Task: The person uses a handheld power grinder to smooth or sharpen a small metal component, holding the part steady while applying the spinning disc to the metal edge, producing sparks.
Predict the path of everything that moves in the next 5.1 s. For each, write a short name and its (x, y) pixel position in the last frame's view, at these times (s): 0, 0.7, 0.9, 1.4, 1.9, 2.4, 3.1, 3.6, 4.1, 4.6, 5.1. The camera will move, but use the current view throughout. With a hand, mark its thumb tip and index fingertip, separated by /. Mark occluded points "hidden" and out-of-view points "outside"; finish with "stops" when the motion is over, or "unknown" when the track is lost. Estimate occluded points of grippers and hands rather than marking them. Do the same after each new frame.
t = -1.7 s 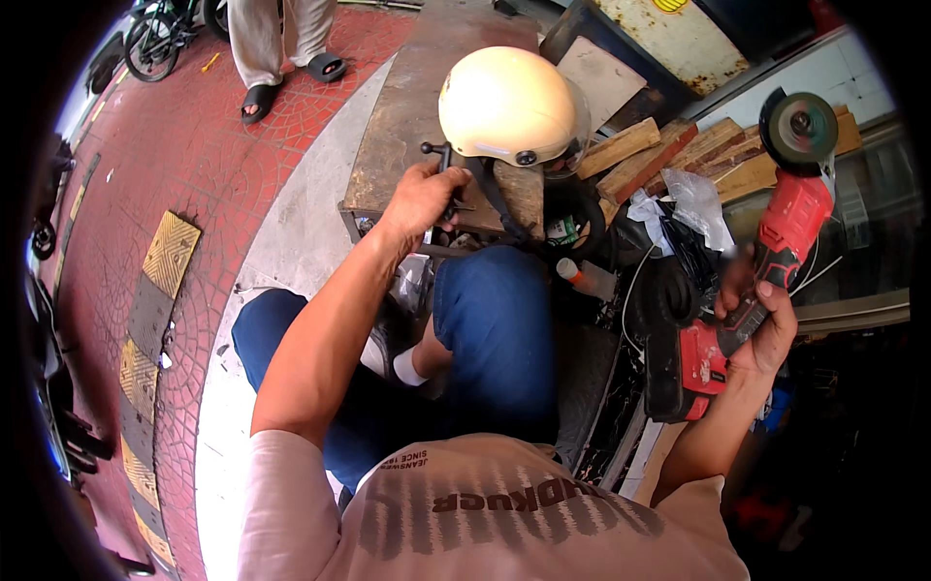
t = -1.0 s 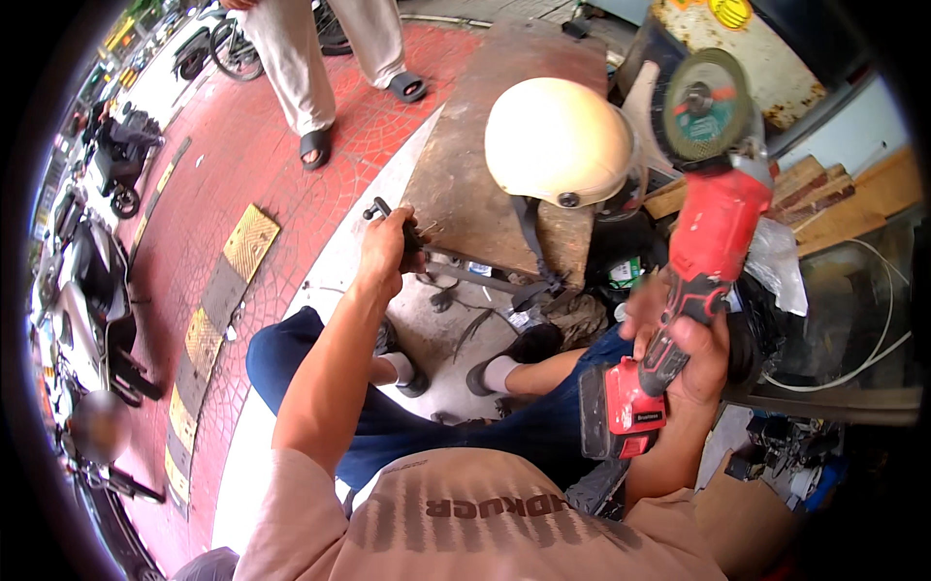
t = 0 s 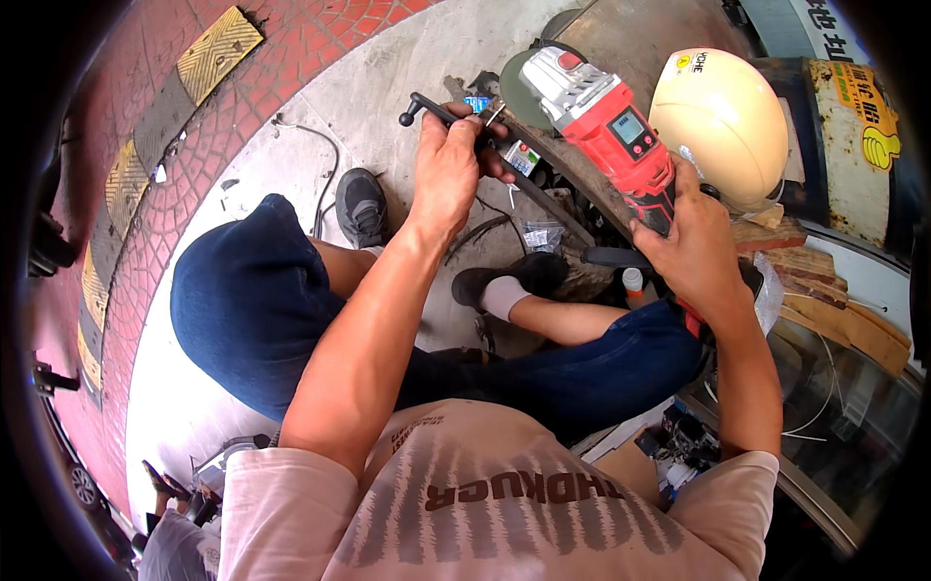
left hand: (471, 118)/(473, 111) (477, 114)/(475, 110) (477, 113)/(475, 110) (479, 117)/(477, 116) (489, 118)/(481, 117) stops
right hand: (648, 221)/(667, 157) (649, 215)/(667, 150) (650, 215)/(666, 150) (641, 221)/(667, 162) (626, 233)/(652, 183) stops

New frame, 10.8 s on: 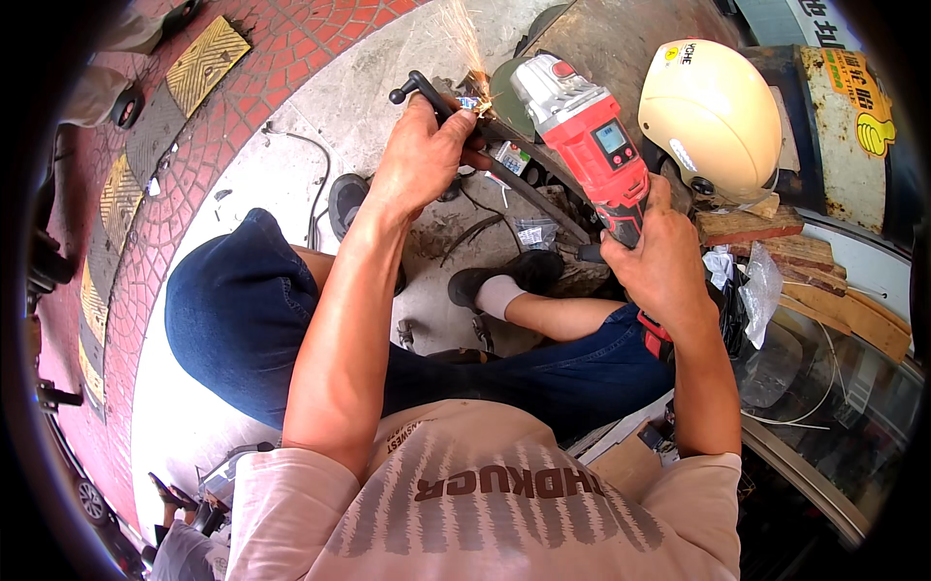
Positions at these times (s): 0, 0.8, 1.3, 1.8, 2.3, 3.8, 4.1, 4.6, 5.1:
right hand: (614, 234)/(640, 186) (616, 232)/(641, 181) (616, 233)/(641, 182) (617, 232)/(641, 182) (616, 232)/(641, 183) (634, 223)/(652, 170) stops

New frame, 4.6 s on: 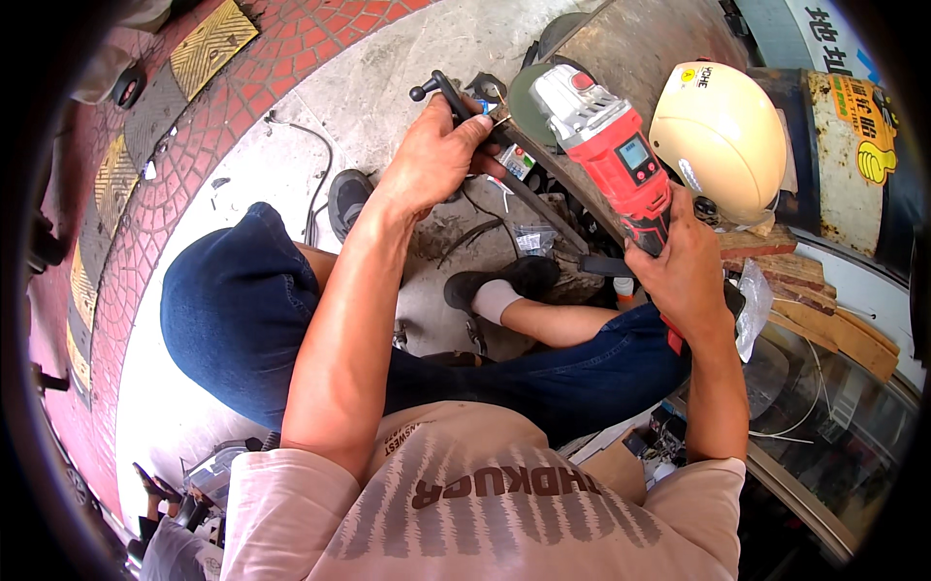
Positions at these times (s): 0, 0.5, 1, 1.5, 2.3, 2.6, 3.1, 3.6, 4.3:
red cordless angle grinder: (626, 173) (624, 173) (625, 171) (623, 171) (627, 171) (624, 173) (622, 173) (640, 159) (623, 173)

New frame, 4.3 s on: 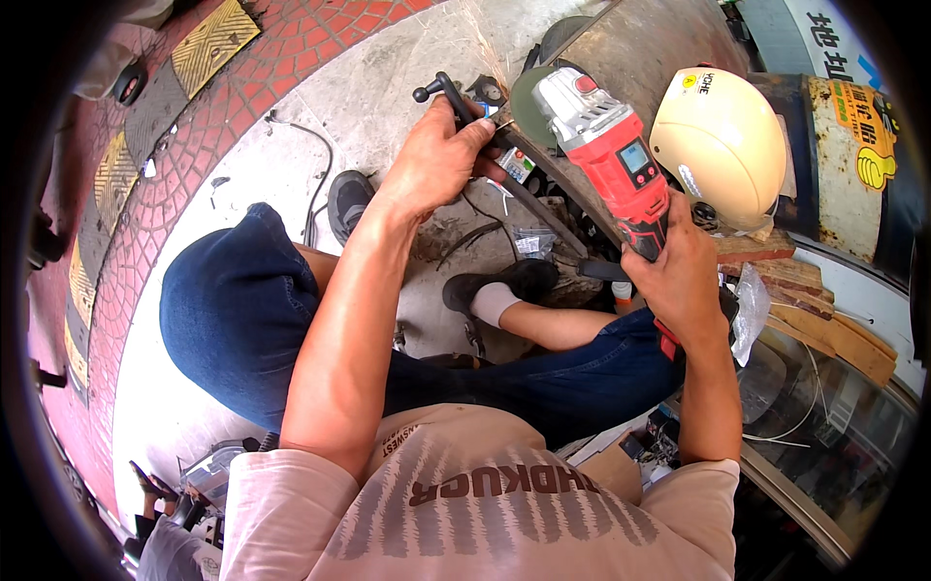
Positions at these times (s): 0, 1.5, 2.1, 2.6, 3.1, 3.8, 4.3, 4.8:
red cordless angle grinder: (624, 179) (641, 220) (639, 223) (651, 187) (624, 189) (628, 183) (622, 184) (620, 177)
black ball-ended metal mounting bracket: (461, 109) (465, 146) (464, 136) (483, 139) (488, 152) (489, 152) (486, 143) (483, 133)
left hand: (489, 119)/(486, 122) (460, 125)/(487, 114) (475, 129)/(463, 123) (495, 134)/(496, 144) stops
right hand: (636, 240)/(657, 190) (615, 267)/(620, 223) (613, 270)/(613, 229) (639, 251)/(665, 216) (620, 255)/(646, 218) (625, 249)/(650, 215) (618, 250)/(643, 222) (616, 249)/(642, 221)

